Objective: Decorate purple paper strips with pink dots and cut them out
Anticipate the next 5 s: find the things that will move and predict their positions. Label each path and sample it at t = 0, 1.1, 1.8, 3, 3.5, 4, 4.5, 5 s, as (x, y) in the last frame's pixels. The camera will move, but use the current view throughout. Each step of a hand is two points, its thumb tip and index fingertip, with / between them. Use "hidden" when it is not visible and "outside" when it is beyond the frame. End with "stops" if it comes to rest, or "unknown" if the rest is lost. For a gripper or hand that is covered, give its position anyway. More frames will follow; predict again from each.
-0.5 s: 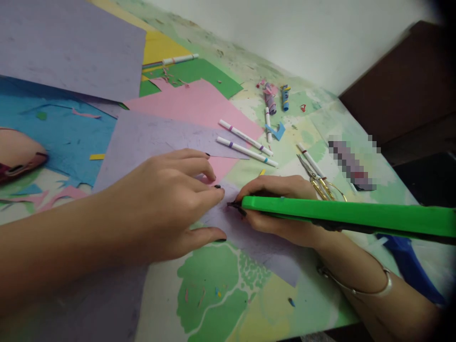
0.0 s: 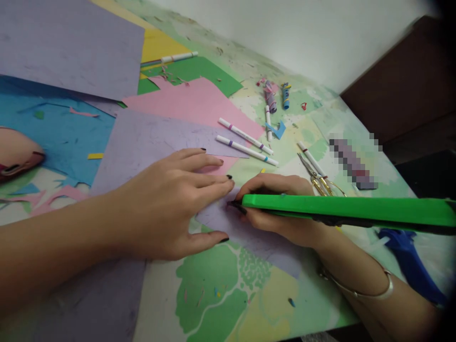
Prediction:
green utility knife: (342, 210) (336, 199) (326, 195) (327, 194) (330, 202) (330, 201) stops
small purple paper strip: (251, 236) (248, 230) (244, 225) (243, 224) (240, 224) (237, 222) stops
left hand: (227, 230)/(232, 193) (224, 225)/(233, 196) (229, 222)/(219, 198) (227, 225)/(217, 198) (210, 233)/(215, 207) unknown

